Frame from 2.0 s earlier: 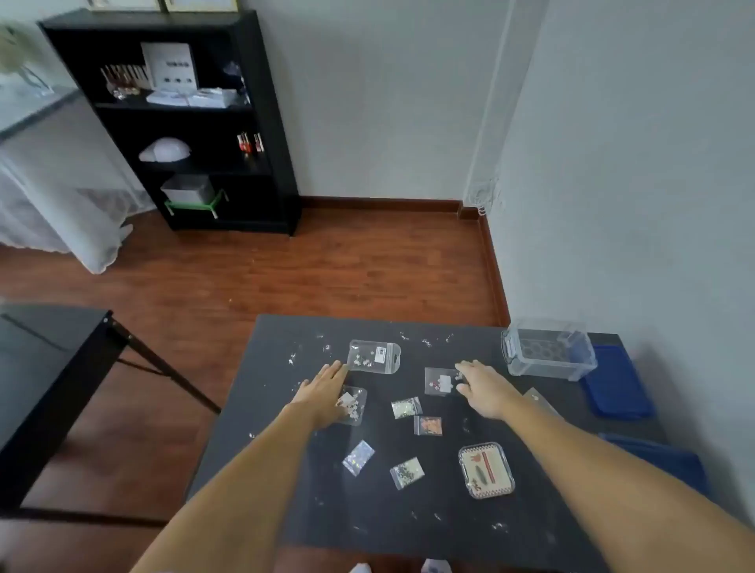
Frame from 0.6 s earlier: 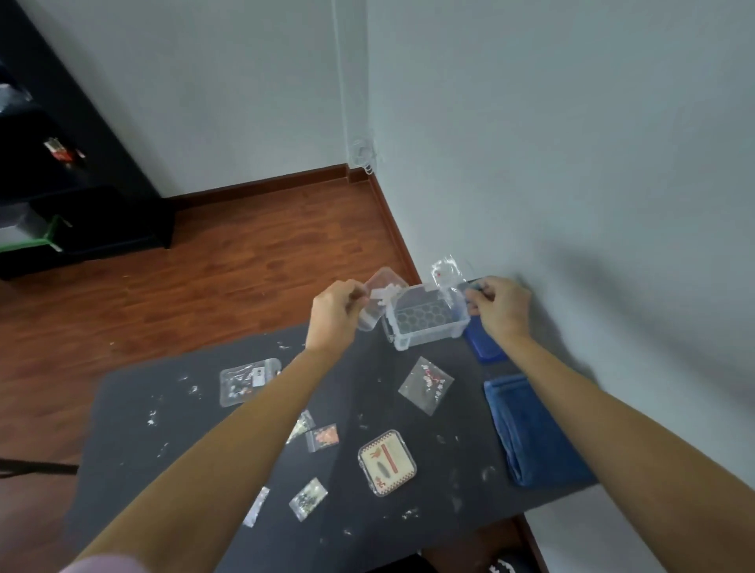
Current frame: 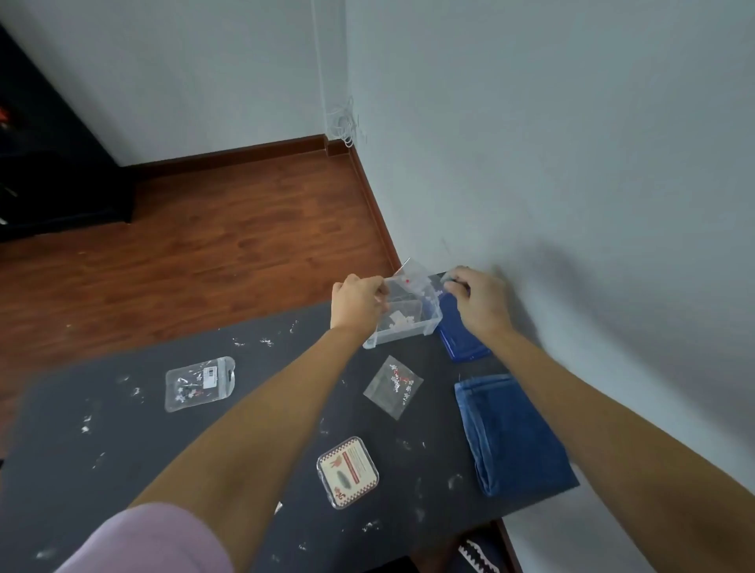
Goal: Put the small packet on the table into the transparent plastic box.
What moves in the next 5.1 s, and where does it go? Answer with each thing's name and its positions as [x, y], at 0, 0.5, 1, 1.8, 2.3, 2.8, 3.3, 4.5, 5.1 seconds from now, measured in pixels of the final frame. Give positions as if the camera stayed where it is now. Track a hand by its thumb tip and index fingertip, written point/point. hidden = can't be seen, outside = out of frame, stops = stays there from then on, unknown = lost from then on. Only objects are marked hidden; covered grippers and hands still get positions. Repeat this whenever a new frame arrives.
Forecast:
rounded clear pouch with white label: [199, 384] [199, 384] [212, 389] [273, 326] [385, 301] [391, 315] hidden hidden hidden
clear packet of red and white charms: [393, 386] [393, 386] [383, 395] [394, 385] [450, 318] [425, 288] [386, 325] [381, 339] hidden
small packet of orange beads: [285, 443] [285, 443] [285, 443] [285, 443] [285, 443] [285, 443] [285, 443] [285, 452] [365, 326]
flat case with red and cream label: [348, 473] [348, 473] [348, 473] [348, 473] [348, 473] [348, 473] [348, 473] [348, 469] [439, 315]
left hand: [385, 301]/[386, 294] [221, 354]/[225, 337] [195, 406]/[205, 379] [246, 328]/[261, 321] [378, 288]/[377, 289] [388, 347]/[356, 282] [374, 363]/[351, 296] [273, 451]/[275, 446] [351, 324]/[352, 318]
right hand: [452, 283]/[445, 288] [413, 299]/[407, 305] [389, 368]/[386, 364] [414, 382]/[416, 392] [472, 323]/[468, 330] [443, 291]/[441, 307] [405, 320]/[414, 300] [354, 490]/[354, 455] [452, 324]/[459, 312]

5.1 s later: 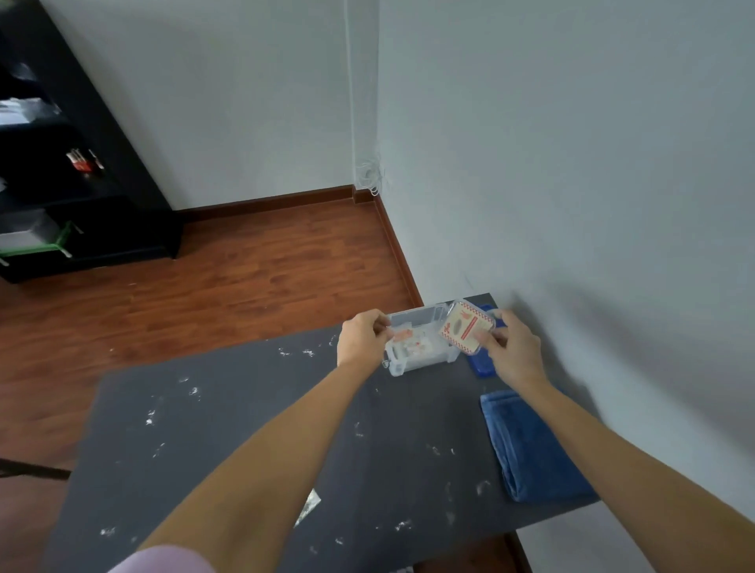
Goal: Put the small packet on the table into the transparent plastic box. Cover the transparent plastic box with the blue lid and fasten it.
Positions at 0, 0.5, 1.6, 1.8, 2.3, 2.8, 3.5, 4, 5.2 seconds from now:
small packet of pale green sequins: [292, 430] [292, 430] [292, 430] [283, 435] [297, 436] [367, 381] [437, 331] hidden hidden
small packet of silvery sequins: hidden hidden [238, 510] [237, 507] [251, 500] hidden hidden hidden hidden
small packet of dark green sequins: [308, 506] [308, 506] [308, 506] [308, 506] [308, 506] [307, 502] [351, 392] hidden hidden
flat case with red and cream label: [467, 326] [432, 323] [414, 342] [414, 342] [414, 342] [414, 342] [414, 342] [414, 342] hidden
blue plastic lid: [485, 348] [485, 348] [485, 348] [485, 348] [485, 348] [485, 348] [485, 348] [482, 328] [421, 333]
left hand: [389, 332]/[390, 327] [413, 362]/[388, 311] [253, 496]/[234, 478] [237, 508]/[233, 491] [262, 497]/[255, 497] [302, 514]/[300, 497] [352, 408]/[342, 403] [422, 368]/[390, 313] [401, 342]/[396, 327]
right hand: [479, 333]/[485, 323] [443, 318]/[445, 321] [321, 419]/[315, 407] [295, 432]/[288, 410] [315, 438]/[315, 429] [382, 382]/[382, 384] [436, 334]/[438, 318] [482, 335]/[485, 321] [443, 367]/[424, 304]

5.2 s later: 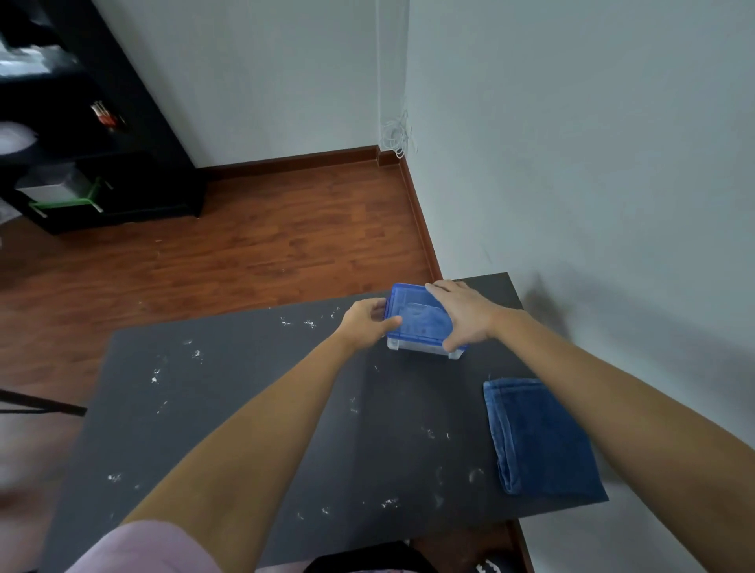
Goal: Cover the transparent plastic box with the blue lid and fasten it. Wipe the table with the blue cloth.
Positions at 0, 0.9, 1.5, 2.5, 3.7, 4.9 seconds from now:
transparent plastic box: [425, 328] [428, 323] [425, 321] [487, 294] [502, 279] [502, 279]
blue plastic lid: [422, 314] [428, 312] [426, 311] [494, 277] [485, 283] [485, 283]
folded blue cloth: [541, 438] [541, 438] [541, 438] [541, 438] [395, 473] [344, 513]
left hand: [401, 323]/[397, 305] [388, 323]/[389, 318] [388, 322]/[383, 317] [456, 295]/[461, 290] [77, 556]/[40, 552] [84, 554]/[43, 545]
right hand: [444, 352]/[430, 282] [440, 336]/[459, 316] [443, 334]/[460, 309] [522, 300]/[521, 263] [371, 459]/[384, 424] [331, 517]/[329, 472]

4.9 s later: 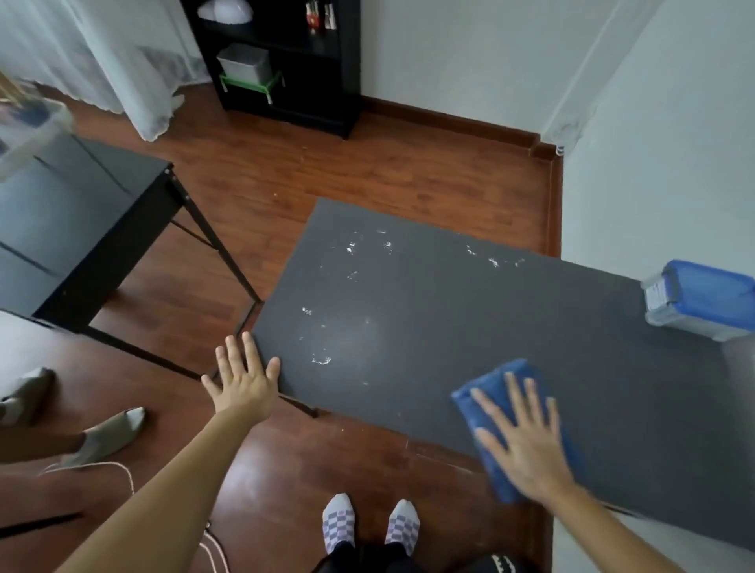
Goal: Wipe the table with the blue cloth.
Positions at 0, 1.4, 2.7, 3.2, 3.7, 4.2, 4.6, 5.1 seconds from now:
folded blue cloth: [516, 429] [447, 400] [456, 372] [533, 444] [544, 462] [500, 404] [526, 310] [450, 243]
left hand: [274, 356]/[244, 335] [270, 357]/[246, 333] [254, 376]/[234, 349] [344, 348]/[318, 320] [346, 350]/[317, 323] [349, 348]/[319, 321] [348, 337]/[305, 307] [348, 342]/[306, 311]
right hand: [483, 429]/[483, 393] [413, 408]/[409, 373] [420, 363]/[430, 334] [501, 429]/[512, 398] [516, 447]/[528, 417] [470, 397]/[482, 363] [495, 287]/[525, 273] [436, 216]/[444, 230]

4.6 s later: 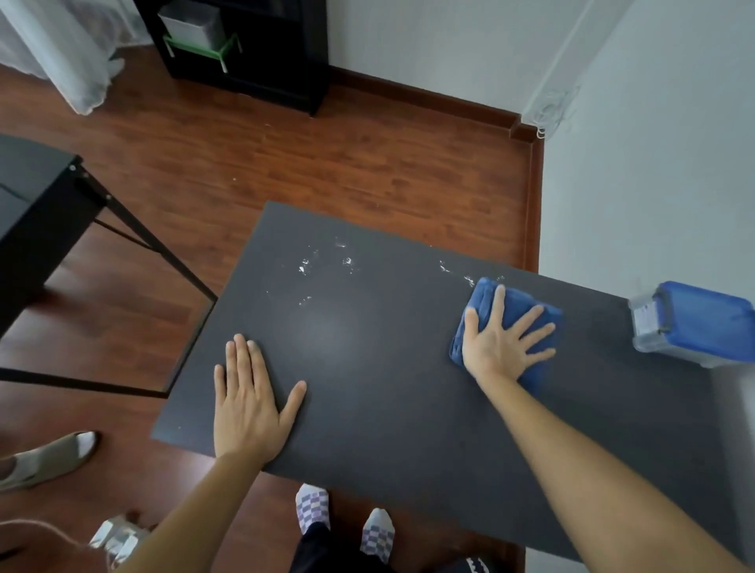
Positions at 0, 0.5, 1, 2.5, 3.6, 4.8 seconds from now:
folded blue cloth: [505, 334] [420, 253] [332, 321] [389, 263] [416, 307] [378, 388]
left hand: [298, 381]/[247, 344] [300, 383]/[249, 346] [299, 382]/[251, 348] [299, 383]/[250, 349] [298, 382]/[246, 345] [254, 479]/[240, 429]
right hand: [471, 310]/[504, 293] [405, 224]/[415, 238] [291, 329]/[296, 290] [358, 257]/[372, 229] [384, 305]/[398, 272] [341, 384]/[357, 346]

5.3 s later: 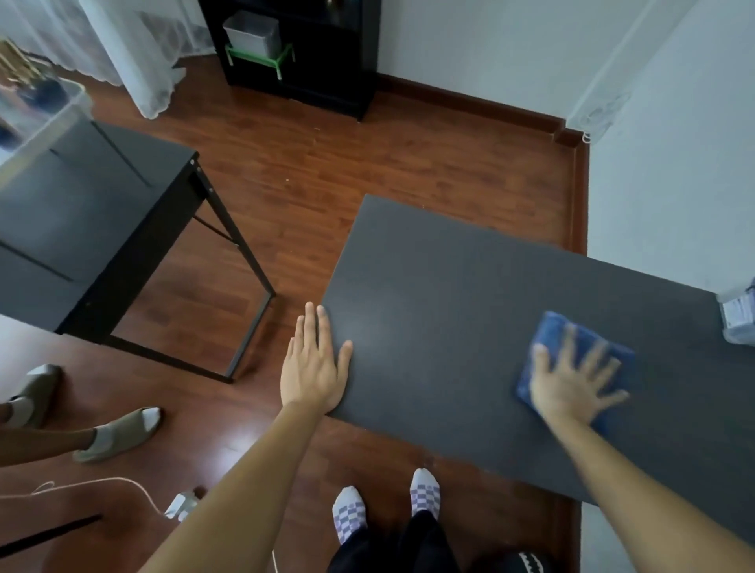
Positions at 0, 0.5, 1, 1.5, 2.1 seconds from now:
folded blue cloth: [574, 370] [503, 309] [496, 250] [566, 454] [679, 466]
left hand: [346, 341]/[317, 310] [345, 342]/[318, 311] [345, 341]/[317, 310] [360, 351]/[327, 321] [464, 377]/[425, 335]
right hand: [537, 347]/[566, 334] [470, 291]/[494, 270] [470, 237]/[486, 219] [524, 447]/[541, 408] [637, 442]/[661, 415]

